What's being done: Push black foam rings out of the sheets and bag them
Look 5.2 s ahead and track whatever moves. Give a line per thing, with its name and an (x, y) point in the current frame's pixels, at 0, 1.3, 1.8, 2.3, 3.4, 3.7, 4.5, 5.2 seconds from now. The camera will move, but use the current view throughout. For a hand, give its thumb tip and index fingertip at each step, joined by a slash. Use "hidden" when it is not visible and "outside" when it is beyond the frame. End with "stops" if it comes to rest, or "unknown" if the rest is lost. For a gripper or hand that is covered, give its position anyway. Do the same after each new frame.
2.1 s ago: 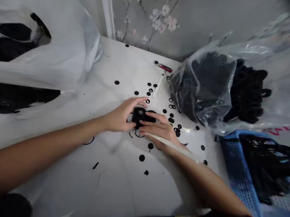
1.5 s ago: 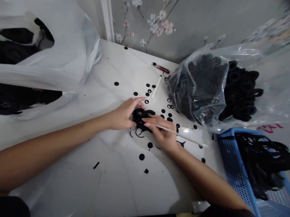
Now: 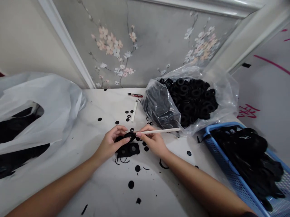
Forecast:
white-handled craft knife: (159, 131) (156, 143) (157, 132) (165, 141) (163, 132) (163, 133) (164, 139) (169, 141)
black foam sheet: (128, 146) (129, 149) (136, 139) (137, 128) (131, 140) (131, 141) (133, 144) (133, 130)
black foam ring: (122, 140) (123, 144) (123, 165) (105, 125) (107, 130) stops
black foam ring: hidden hidden hidden hidden (127, 137) (128, 138) (126, 144) (124, 138)
left hand: (130, 138)/(127, 132) (128, 144)/(130, 132) (123, 167)/(127, 172) (113, 122)/(114, 120) (127, 142)/(127, 135) (127, 142)/(128, 136) (128, 145)/(133, 145) (127, 139)/(125, 133)
right hand: (137, 134)/(140, 136) (139, 133)/(138, 139) (143, 129)/(145, 135) (139, 138)/(140, 141) (141, 135)/(142, 137) (141, 135)/(142, 137) (142, 133)/(139, 136) (143, 134)/(139, 127)

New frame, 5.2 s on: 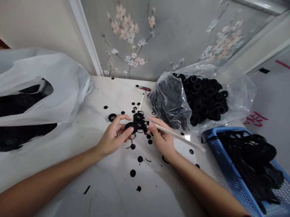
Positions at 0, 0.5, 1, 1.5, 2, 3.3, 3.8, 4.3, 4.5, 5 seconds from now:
white-handled craft knife: (177, 136) (166, 145) (167, 143) (167, 145) (166, 147) (166, 147) (165, 149) (166, 151) (165, 148) (156, 146)
black foam ring: (131, 127) (137, 129) (141, 128) (141, 127) (141, 128) (141, 128) (140, 129) (145, 132) (148, 130) (146, 127)
thin black foam scrap: hidden hidden hidden (132, 129) (134, 129) (134, 128) (134, 132) (132, 126) (129, 123) (116, 158)
left hand: (134, 128)/(131, 122) (138, 135)/(137, 126) (137, 130)/(136, 127) (138, 135)/(136, 139) (134, 131)/(131, 140) (134, 131)/(134, 130) (134, 130)/(134, 133) (133, 124)/(132, 127) (131, 123)/(130, 127) (101, 155)/(98, 160)
right hand: (150, 125)/(147, 119) (141, 132)/(140, 132) (141, 133)/(143, 138) (141, 132)/(138, 135) (139, 134)/(138, 137) (139, 133)/(139, 136) (138, 134)/(140, 139) (143, 134)/(152, 138) (143, 134)/(154, 136) (137, 129)/(146, 128)

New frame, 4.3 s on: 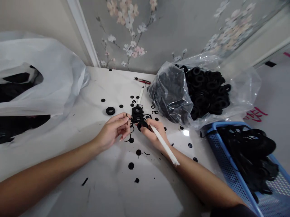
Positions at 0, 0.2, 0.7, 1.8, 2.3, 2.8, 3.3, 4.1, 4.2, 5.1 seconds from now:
white-handled craft knife: (164, 144) (163, 142) (154, 139) (171, 129) (169, 128) (164, 129) (164, 129) (162, 142) (160, 147) (162, 129)
black foam sheet: (138, 113) (138, 113) (138, 113) (140, 113) (143, 123) (135, 128) (135, 129) (132, 130) (133, 131) (143, 127)
black foam ring: (143, 125) (146, 123) (144, 120) (108, 109) stops
black foam ring: hidden hidden hidden hidden (129, 122) (128, 127) (128, 128) (127, 128) (127, 127) (132, 137)
thin black foam scrap: (129, 119) (126, 116) (112, 151) stops
left hand: (131, 117)/(129, 121) (128, 116)/(127, 120) (96, 148)/(93, 153) (137, 108)/(136, 109) (131, 122)/(126, 120) (130, 126)/(127, 124) (130, 126)/(127, 125) (130, 126)/(127, 124) (130, 126)/(128, 121) (127, 138)/(134, 140)
right hand: (141, 128)/(150, 132) (141, 128)/(153, 130) (135, 122)/(144, 122) (161, 114)/(149, 108) (149, 117)/(150, 120) (143, 124)/(146, 128) (143, 123)/(147, 127) (139, 129)/(140, 133) (139, 128)/(138, 132) (149, 116)/(148, 120)

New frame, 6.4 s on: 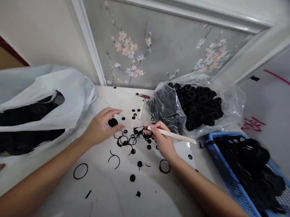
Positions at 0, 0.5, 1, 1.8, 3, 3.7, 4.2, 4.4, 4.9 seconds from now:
white-handled craft knife: (171, 134) (179, 140) (173, 141) (171, 155) (168, 139) (161, 168) (164, 154) (165, 146) (169, 143)
black foam sheet: (142, 132) (138, 131) (134, 135) (134, 135) (136, 142) (136, 144) (139, 141) (140, 142) (145, 135)
black foam ring: hidden (133, 133) (131, 137) (130, 138) (132, 142) stops
left hand: (126, 126)/(124, 113) (136, 138)/(133, 142) (134, 143)/(134, 144) (137, 139)/(130, 145) (135, 144)/(131, 149) (136, 146)/(130, 150) (132, 145)/(137, 146) (131, 143)/(141, 141) (135, 148)/(134, 143)
right hand: (151, 125)/(155, 132) (155, 127)/(157, 133) (148, 135)/(151, 140) (145, 141)/(145, 145) (146, 137)/(151, 141) (143, 144)/(141, 151) (145, 138)/(146, 142) (145, 138)/(149, 142) (150, 132)/(154, 138)

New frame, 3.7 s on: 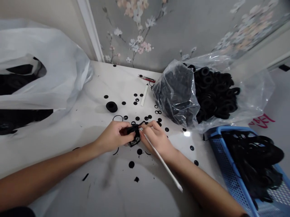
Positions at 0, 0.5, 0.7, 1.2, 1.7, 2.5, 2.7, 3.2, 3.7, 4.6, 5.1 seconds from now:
white-handled craft knife: (161, 160) (166, 145) (168, 137) (173, 133) (175, 159) (137, 126) (127, 122) (143, 150) (235, 166) (227, 147) outside
black foam sheet: (135, 133) (139, 129) (140, 131) (145, 123) (149, 120) hidden hidden hidden hidden hidden hidden
black foam ring: (112, 108) (112, 108) (112, 108) (112, 108) (112, 108) (112, 108) (113, 113) (119, 132) (188, 125) (199, 123) (206, 113)
black foam ring: (112, 107) (112, 107) (112, 107) (112, 107) (112, 107) (112, 107) (113, 111) (119, 126) (186, 115) (198, 113) (194, 107)
black foam ring: (111, 105) (111, 105) (111, 105) (111, 105) (111, 105) (111, 105) (113, 108) (120, 119) (185, 105) (196, 102) (181, 103)
black foam ring: (130, 131) (132, 133) (132, 132) (133, 132) (134, 129) (109, 103) (111, 109) (119, 112) (190, 92) (201, 92) (163, 97)
left hand: (135, 134)/(128, 138) (131, 133)/(136, 134) (129, 131)/(141, 129) (134, 137)/(134, 131) (134, 134)/(134, 124) (112, 101)/(112, 102) (114, 108)/(115, 110) (120, 134)/(115, 90) (181, 128)/(210, 72) (244, 39)/(226, 80) unknown
right hand: (143, 133)/(141, 140) (146, 126)/(146, 131) (146, 126)/(150, 131) (151, 121)/(155, 127) (141, 135)/(137, 126) (116, 114)/(124, 115) (110, 116)/(121, 113) (117, 137)/(136, 129) (190, 128)/(228, 135) (195, 119)/(217, 125) unknown

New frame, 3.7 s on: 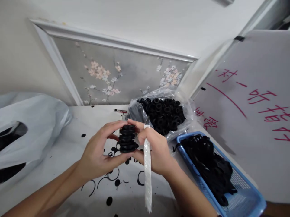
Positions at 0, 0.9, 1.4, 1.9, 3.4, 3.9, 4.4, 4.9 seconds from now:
white-handled craft knife: (148, 166) (150, 156) (162, 158) (162, 174) (147, 174) (143, 170) (142, 173) (144, 171)
black foam ring: (128, 149) (131, 146) (127, 142) (133, 143) (132, 151) (133, 150) (132, 148) (135, 148)
black foam ring: (127, 143) (131, 140) (122, 140) (128, 143) (131, 148) (131, 147) stops
black foam ring: (127, 137) (131, 134) (116, 139) (122, 143) (129, 143) stops
black foam ring: (127, 130) (138, 127) (111, 137) (116, 145) (77, 148) stops
left hand: (129, 151)/(125, 123) (131, 111)/(140, 121) (102, 149)/(120, 129) (117, 151)/(129, 132) (119, 146)/(125, 141) (117, 147)/(125, 144) (119, 146)/(125, 147) (136, 158)/(127, 136)
right hand: (129, 150)/(141, 150) (133, 144)/(140, 145) (124, 154)/(116, 136) (122, 156)/(125, 135) (129, 150)/(129, 140) (132, 148)/(130, 139) (128, 149)/(129, 138) (133, 150)/(132, 139)

